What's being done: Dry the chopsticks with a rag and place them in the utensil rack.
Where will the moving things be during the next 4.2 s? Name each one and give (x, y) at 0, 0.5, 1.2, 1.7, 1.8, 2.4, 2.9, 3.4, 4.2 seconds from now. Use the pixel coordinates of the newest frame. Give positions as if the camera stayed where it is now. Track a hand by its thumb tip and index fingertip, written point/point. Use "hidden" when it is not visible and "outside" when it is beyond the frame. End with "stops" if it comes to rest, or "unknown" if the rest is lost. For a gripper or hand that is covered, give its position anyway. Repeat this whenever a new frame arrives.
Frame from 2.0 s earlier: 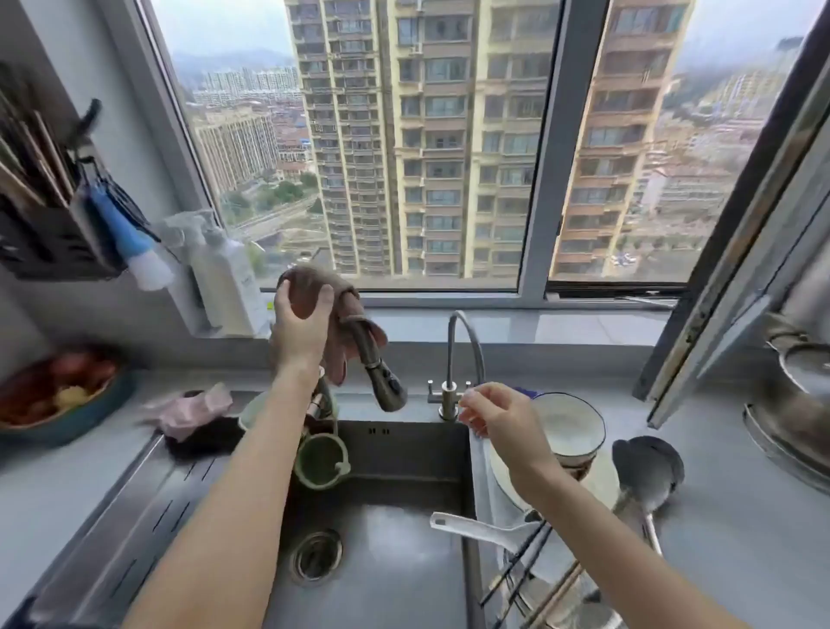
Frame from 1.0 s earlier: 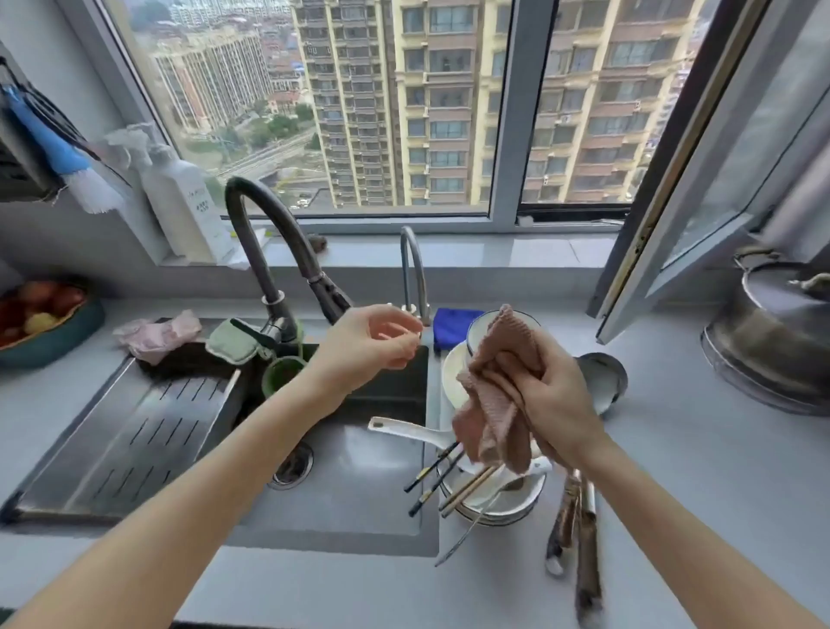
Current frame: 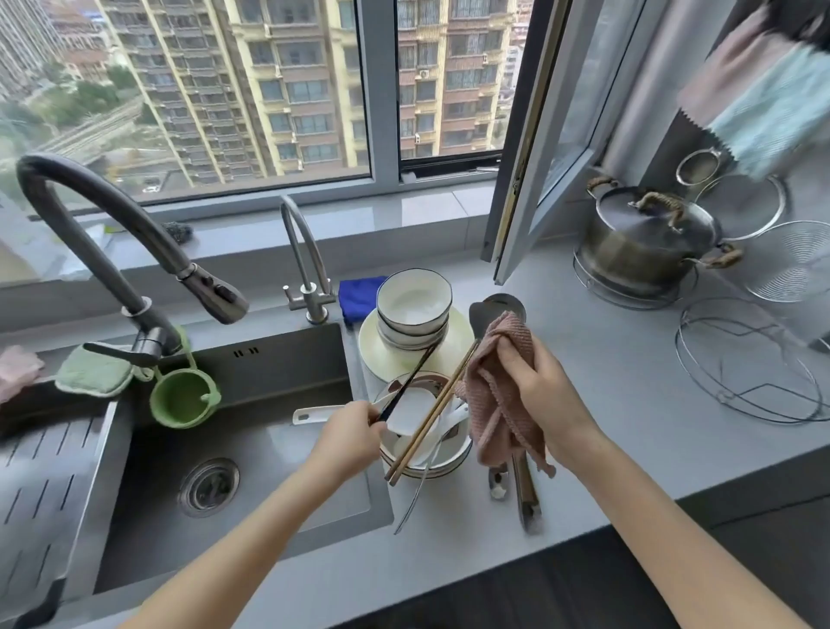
dusty pink rag: (499, 392) (382, 348) (208, 358) outside outside outside outside outside outside
pair of black chopsticks: (407, 383) (383, 291) (111, 365) outside outside outside outside outside outside
left hand: (378, 419)/(381, 427) (356, 347)/(366, 367) (84, 438)/(94, 456) outside outside outside outside outside outside
right hand: (494, 334)/(483, 336) (375, 302)/(380, 290) (213, 311)/(210, 312) outside outside outside outside outside outside

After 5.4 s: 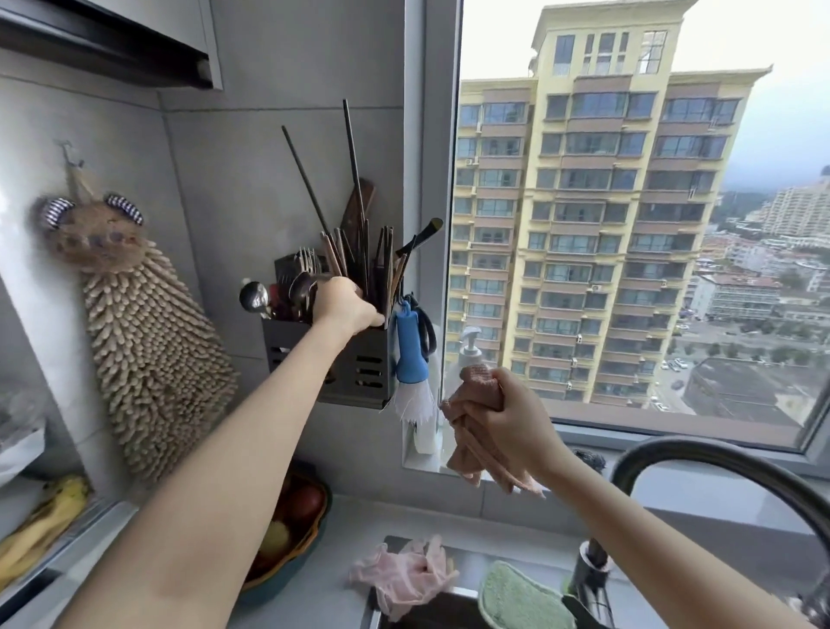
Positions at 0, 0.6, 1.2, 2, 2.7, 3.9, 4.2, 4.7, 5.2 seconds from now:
dusty pink rag: (477, 425) outside hidden outside outside outside (616, 585) (485, 425) (497, 418)
pair of wooden chopsticks: hidden hidden outside outside outside (655, 586) (494, 436) (327, 218) (365, 255)
left hand: (384, 319)/(365, 307) outside outside outside outside (565, 496)/(577, 514) (436, 386)/(438, 393) (319, 220)/(326, 222) (372, 296)/(364, 300)
right hand: (470, 403)/(471, 389) outside unknown

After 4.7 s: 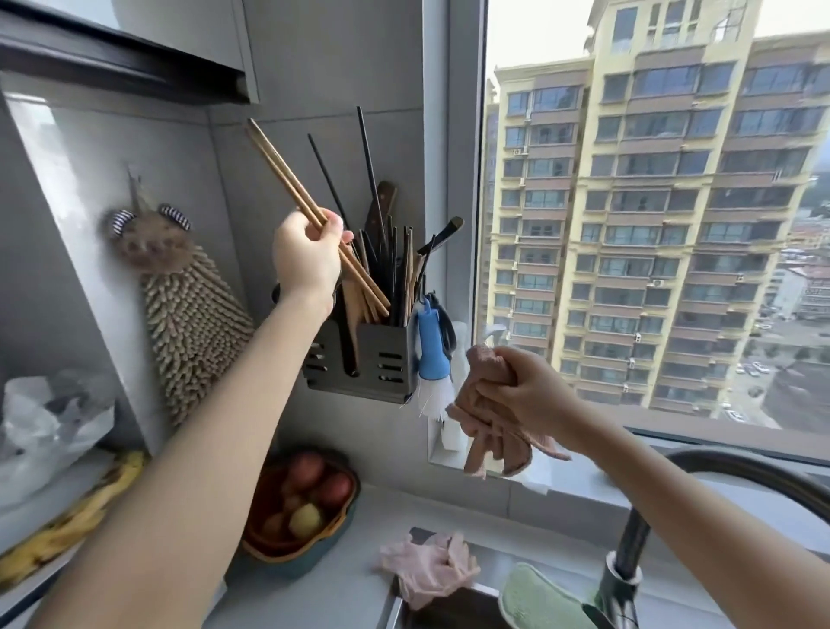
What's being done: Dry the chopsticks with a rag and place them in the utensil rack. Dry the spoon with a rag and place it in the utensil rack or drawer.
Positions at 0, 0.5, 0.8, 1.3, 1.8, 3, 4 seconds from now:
dusty pink rag: (490, 415) (503, 409) (537, 424) (607, 453) outside outside outside
pair of wooden chopsticks: (319, 218) (371, 254) (383, 238) (386, 264) hidden hidden hidden
left hand: (332, 218)/(336, 220) (390, 289)/(381, 292) (390, 229)/(389, 234) (397, 276)/(386, 282) outside outside outside
right hand: (481, 381)/(476, 375) (493, 380)/(488, 375) (526, 394)/(521, 385) (591, 419)/(591, 388) outside outside outside

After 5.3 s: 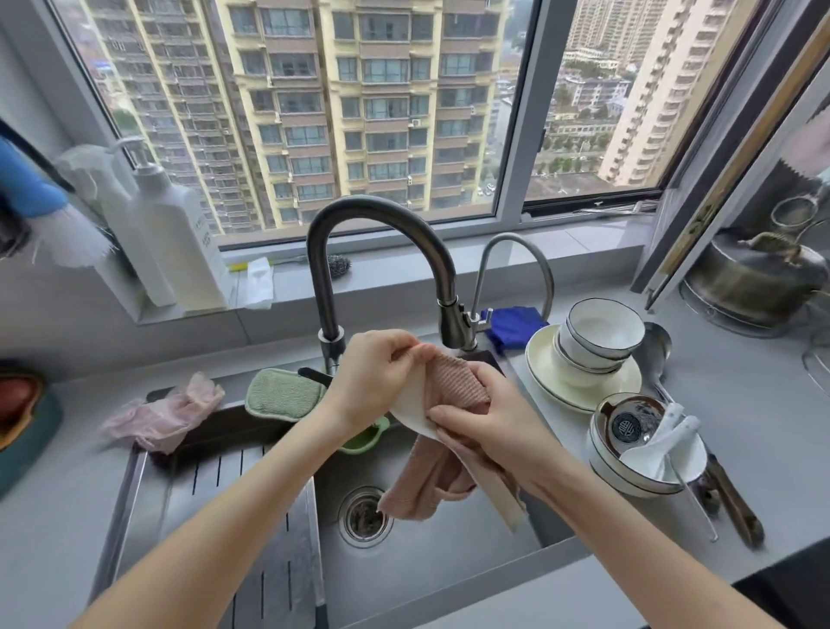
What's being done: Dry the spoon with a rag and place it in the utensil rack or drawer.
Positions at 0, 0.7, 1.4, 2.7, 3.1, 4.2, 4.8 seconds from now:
dusty pink rag: (441, 434) (416, 413) (224, 287) outside outside (296, 292) (744, 459)
large white rice spoon: (438, 425) (361, 322) (177, 317) outside outside hidden hidden
left hand: (427, 341)/(427, 353) (377, 333)/(385, 335) (152, 318)/(141, 377) outside outside (268, 323)/(282, 262) (698, 451)/(720, 439)
right hand: (428, 416)/(439, 378) (398, 385)/(407, 367) (200, 276)/(214, 236) outside outside (265, 286)/(287, 236) (763, 420)/(775, 390)

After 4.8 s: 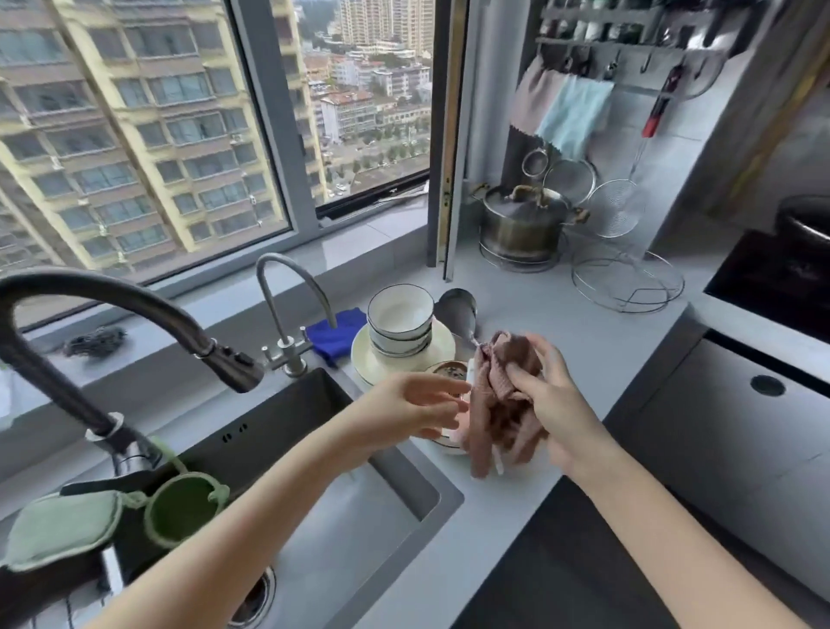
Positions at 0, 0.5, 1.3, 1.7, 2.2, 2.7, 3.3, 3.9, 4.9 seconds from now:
dusty pink rag: (502, 399) (564, 350) (555, 341) (542, 333) (433, 352) (428, 339) (682, 377) outside outside
small white soup spoon: hidden (483, 376) (455, 373) (448, 373) (419, 368) (372, 352) (572, 366) outside outside
left hand: (458, 411)/(476, 393) (489, 387)/(478, 404) (467, 375)/(450, 362) (432, 362)/(422, 361) (404, 378)/(408, 377) (357, 369)/(364, 393) (549, 381)/(558, 414) outside outside
right hand: (503, 361)/(508, 332) (556, 335)/(555, 314) (549, 332)/(547, 312) (535, 323)/(533, 305) (420, 347)/(422, 320) (430, 306)/(428, 307) (702, 340)/(712, 348) outside outside

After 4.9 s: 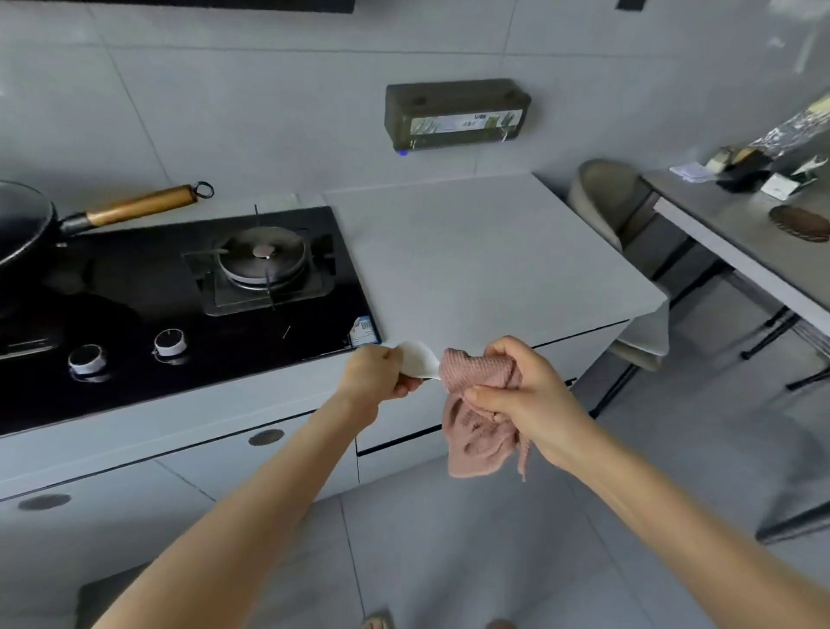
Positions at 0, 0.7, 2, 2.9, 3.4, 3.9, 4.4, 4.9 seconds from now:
dusty pink rag: (477, 409) (553, 285) (542, 413) (494, 423) (477, 410) (475, 414) outside hidden
small white soup spoon: (431, 364) (506, 280) (496, 402) (403, 416) (396, 408) (410, 411) (410, 411) hidden
dish drawer with wire rack: (519, 383) (496, 374) (520, 433) (520, 433) (520, 433) (520, 433) (520, 433) hidden
left hand: (391, 354)/(407, 366) (451, 374)/(445, 356) (491, 433)/(508, 448) (402, 429)/(404, 431) (390, 420)/(391, 421) (396, 422)/(405, 435) outside unknown
right hand: (465, 393)/(477, 366) (549, 283)/(545, 264) (535, 410)/(521, 391) (492, 427)/(481, 406) (471, 415)/(461, 397) (470, 414)/(457, 397) outside/(352, 599) unknown

